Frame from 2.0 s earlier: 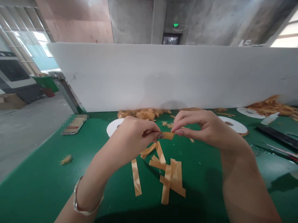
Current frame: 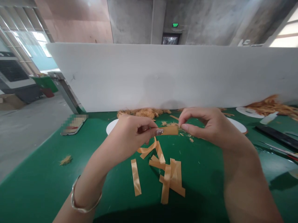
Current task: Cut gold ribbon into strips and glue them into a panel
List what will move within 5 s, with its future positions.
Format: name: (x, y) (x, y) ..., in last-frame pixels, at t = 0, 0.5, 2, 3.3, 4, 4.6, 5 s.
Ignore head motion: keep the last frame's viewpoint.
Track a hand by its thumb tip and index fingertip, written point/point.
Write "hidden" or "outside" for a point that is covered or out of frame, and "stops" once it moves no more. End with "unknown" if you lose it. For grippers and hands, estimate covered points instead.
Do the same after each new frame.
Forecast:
gold ribbon strip: (166, 131) (161, 126) (160, 126) (161, 128) (157, 125) (156, 126) (158, 128)
left hand: (160, 130)/(158, 135) (155, 126)/(154, 134) (154, 127)/(152, 133) (154, 128)/(151, 136) (152, 125)/(150, 133) (150, 126)/(149, 133) (153, 127)/(151, 135)
right hand: (181, 125)/(183, 130) (186, 124)/(188, 135) (170, 124)/(169, 128) (174, 125)/(176, 129) (219, 91)/(199, 104) (192, 102)/(189, 113) (202, 96)/(196, 106)

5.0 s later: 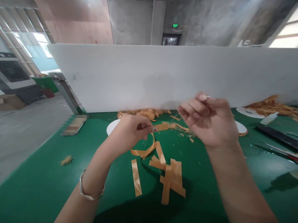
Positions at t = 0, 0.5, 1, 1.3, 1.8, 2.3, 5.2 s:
gold ribbon strip: (159, 128) (160, 128) (164, 127) (154, 124) (167, 126) (177, 135) (162, 121)
red and yellow handled scissors: (285, 153) (285, 153) (285, 153) (285, 153) (285, 153) (285, 153) (214, 119)
left hand: (153, 128)/(151, 135) (155, 128)/(150, 136) (160, 128)/(156, 135) (151, 124)/(147, 132) (162, 126)/(161, 131) (172, 135)/(172, 140) (161, 123)/(155, 123)
right hand: (203, 96)/(196, 107) (167, 117)/(166, 121) (171, 112)/(185, 111) (199, 103)/(211, 102) (240, 172)/(227, 166) (242, 180)/(249, 190) (196, 123)/(211, 123)

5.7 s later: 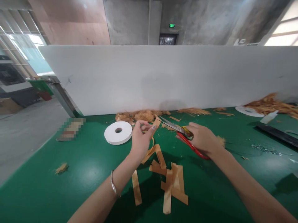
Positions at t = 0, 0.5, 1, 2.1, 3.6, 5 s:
gold ribbon strip: (156, 125) (157, 126) (157, 126) (155, 124) (170, 151) (169, 145)
red and yellow handled scissors: (182, 131) (181, 132) (182, 133) (191, 123) (187, 143) (187, 143)
left hand: (155, 125)/(148, 126) (157, 126)/(149, 127) (156, 126)/(149, 127) (155, 125)/(147, 126) (173, 151)/(166, 158) (169, 141)/(161, 153)
right hand: (176, 135)/(189, 138) (176, 137)/(190, 140) (176, 137)/(191, 142) (185, 126)/(191, 129) (174, 145)/(176, 150) (188, 129)/(184, 133)

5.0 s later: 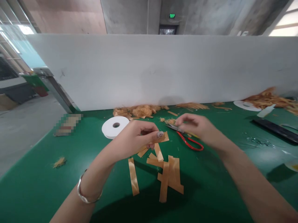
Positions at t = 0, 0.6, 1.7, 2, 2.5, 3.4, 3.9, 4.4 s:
gold ribbon strip: (164, 138) (166, 147) (167, 149) (169, 145) (168, 144) (167, 129) (170, 134) (171, 131)
left hand: (163, 133)/(156, 145) (169, 142)/(160, 153) (167, 146)/(158, 156) (165, 143)/(154, 153) (163, 142)/(152, 153) (155, 131)/(164, 134) (160, 135)/(172, 136) (163, 137)/(171, 136)
right hand: (184, 122)/(180, 127) (169, 139)/(169, 144) (171, 141)/(171, 146) (177, 138)/(179, 143) (181, 127)/(183, 134) (174, 126)/(170, 127) (176, 128)/(176, 134) (176, 130)/(176, 136)

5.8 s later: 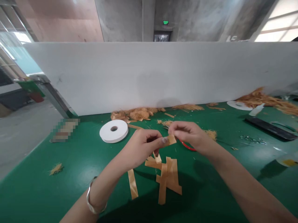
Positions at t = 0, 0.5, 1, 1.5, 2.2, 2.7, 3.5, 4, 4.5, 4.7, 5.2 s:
gold ribbon strip: (169, 141) (164, 139) (168, 144) (167, 142) (163, 139) (153, 129) (145, 122) (144, 120) stops
red and yellow handled scissors: (184, 142) (184, 142) (184, 142) (184, 142) (184, 142) (179, 132) (181, 120) (171, 128) stops
left hand: (166, 137)/(157, 150) (163, 138)/(153, 149) (166, 144)/(153, 154) (164, 142)/(149, 151) (160, 138)/(153, 149) (150, 129)/(149, 136) (143, 123)/(144, 123) (142, 121)/(143, 121) (143, 120)/(143, 123) (142, 120)/(143, 124) (140, 120)/(142, 123)
right hand: (177, 129)/(182, 134) (188, 116)/(188, 124) (170, 137)/(173, 145) (173, 135)/(174, 140) (176, 122)/(177, 126) (188, 138)/(188, 136) (178, 125)/(183, 126) (172, 133)/(177, 133) (176, 132)/(182, 134) (174, 133)/(183, 134) (173, 133)/(182, 135)

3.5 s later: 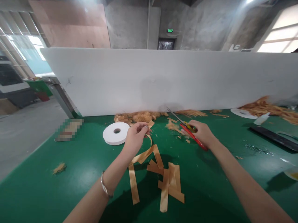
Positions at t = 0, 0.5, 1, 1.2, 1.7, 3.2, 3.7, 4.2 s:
red and yellow handled scissors: (185, 125) (175, 133) stops
right hand: (182, 130)/(187, 132) (176, 138)/(181, 139) (179, 137)/(186, 140) (178, 138)/(187, 140) (177, 138)/(186, 140) stops

